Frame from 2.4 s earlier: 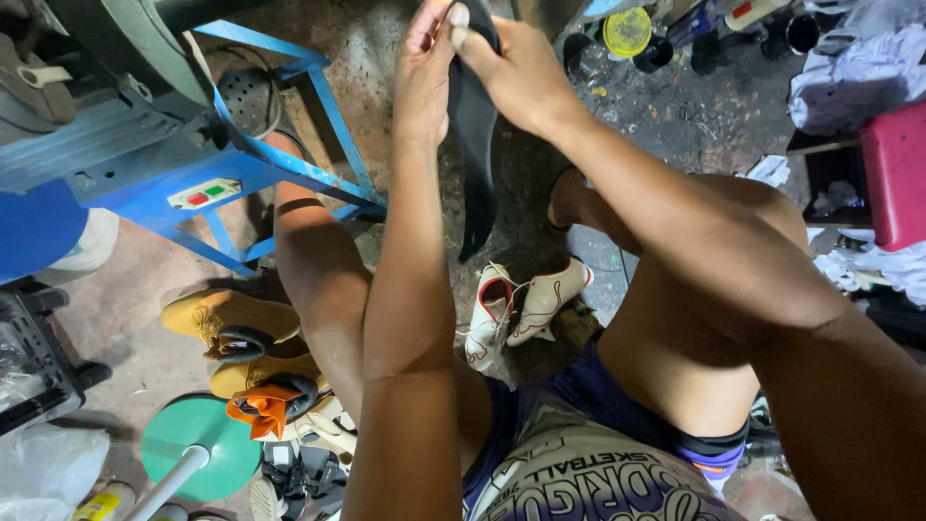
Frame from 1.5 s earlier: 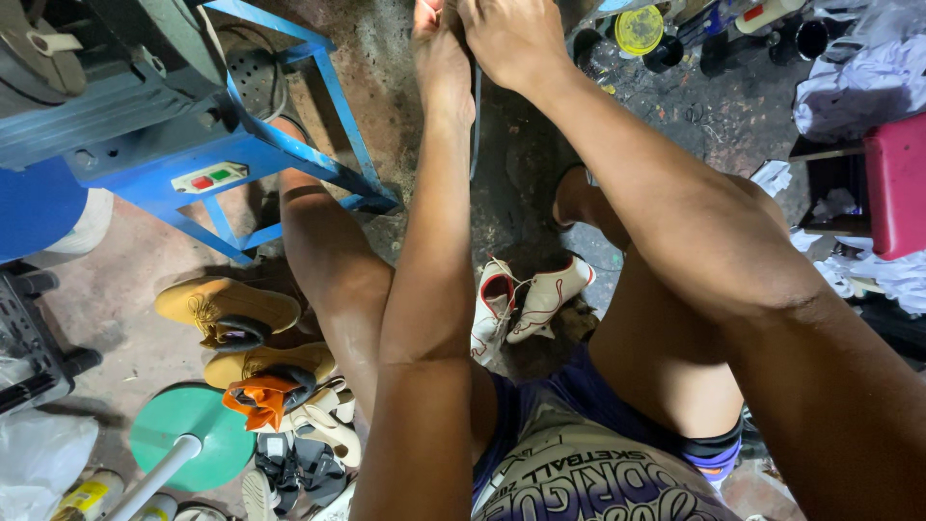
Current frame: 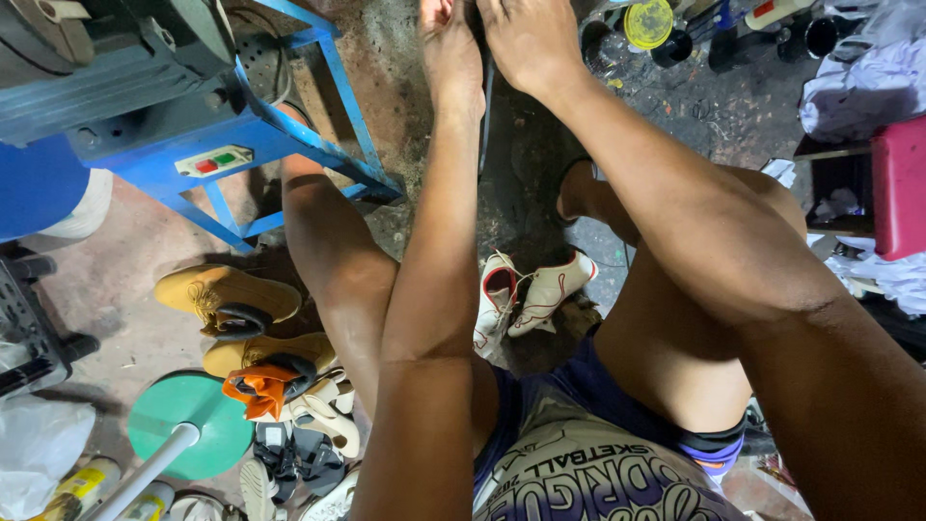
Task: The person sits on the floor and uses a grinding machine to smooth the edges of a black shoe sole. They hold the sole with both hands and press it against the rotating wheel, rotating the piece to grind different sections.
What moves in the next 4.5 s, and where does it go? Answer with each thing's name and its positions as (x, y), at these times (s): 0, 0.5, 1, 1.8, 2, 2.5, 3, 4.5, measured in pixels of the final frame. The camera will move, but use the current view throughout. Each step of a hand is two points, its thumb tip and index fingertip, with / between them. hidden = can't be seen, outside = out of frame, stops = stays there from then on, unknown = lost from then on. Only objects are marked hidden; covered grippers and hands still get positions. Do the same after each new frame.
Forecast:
black shoe sole: (488, 75) (504, 64) (504, 74) (499, 51) (508, 41) (489, 9) outside (486, 18)
left hand: outside/(462, 4) outside (491, 4)/outside outside/(428, 10) outside/(455, 69) (469, 19)/(472, 25) outside outside

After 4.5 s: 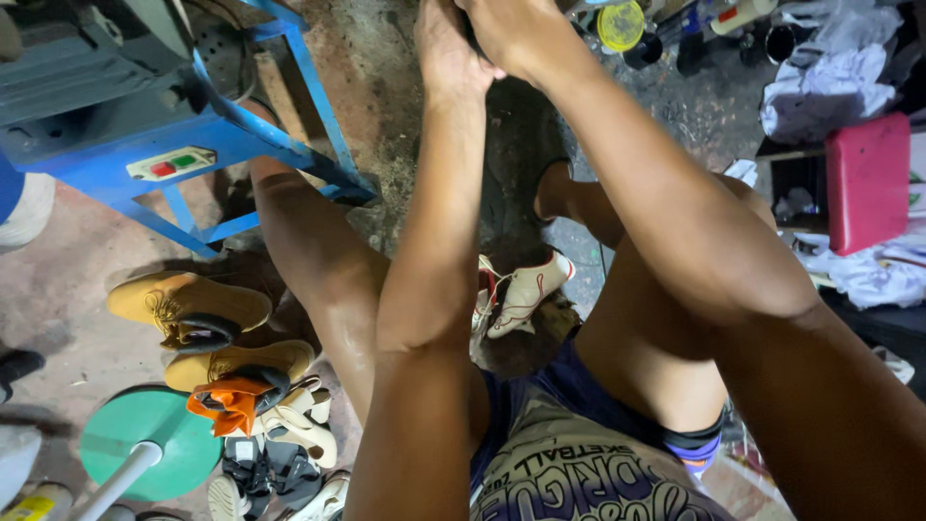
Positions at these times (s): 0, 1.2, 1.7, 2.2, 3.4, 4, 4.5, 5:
black shoe sole: (466, 20) (485, 40) (497, 38) (507, 38) (511, 51) (506, 50) (496, 45) (493, 53)
right hand: (468, 6)/(469, 4) (504, 55)/(481, 10) (519, 37)/(483, 14) outside/(484, 30) (496, 24)/(492, 58) (495, 21)/(491, 58) (494, 1)/(486, 45) (493, 20)/(489, 71)

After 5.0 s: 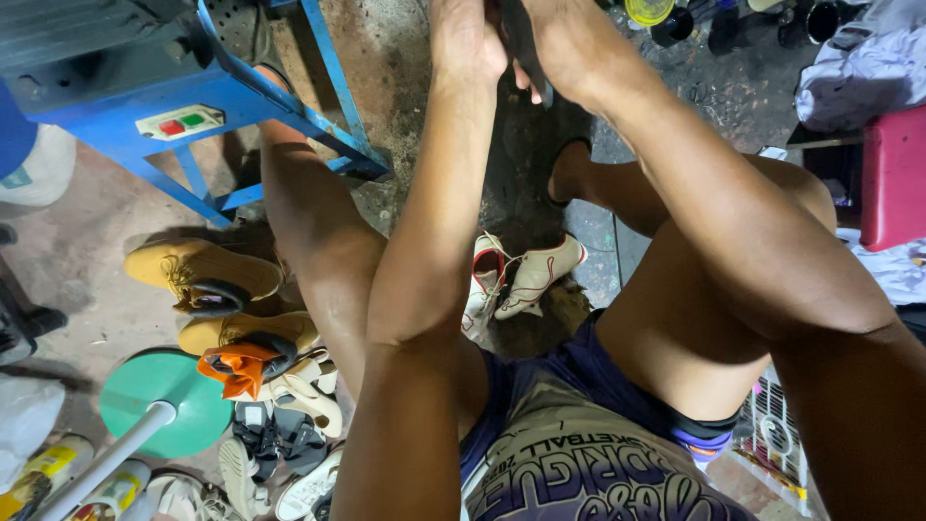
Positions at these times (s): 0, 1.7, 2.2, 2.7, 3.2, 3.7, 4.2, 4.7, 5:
black shoe sole: (518, 29) (529, 23) (526, 21) (526, 43) (516, 58) (520, 45) (529, 59) (526, 54) (535, 59)
right hand: outside/(514, 46) outside/(517, 28) outside/(518, 28) outside outside/(495, 20) outside/(512, 39) stops

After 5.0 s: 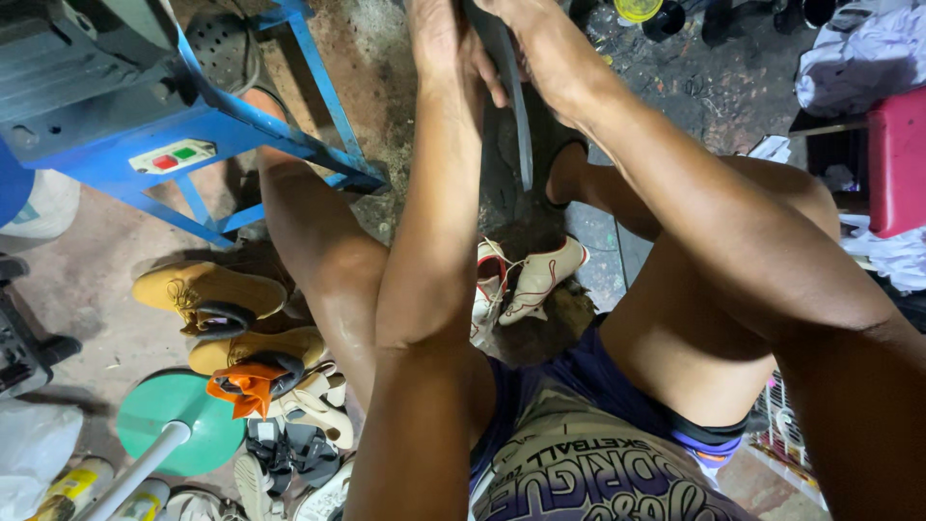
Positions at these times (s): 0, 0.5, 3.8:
black shoe sole: (511, 69) (509, 83) (512, 96)
left hand: outside outside/(484, 8) outside
right hand: outside/(481, 52) outside/(485, 35) outside/(492, 15)

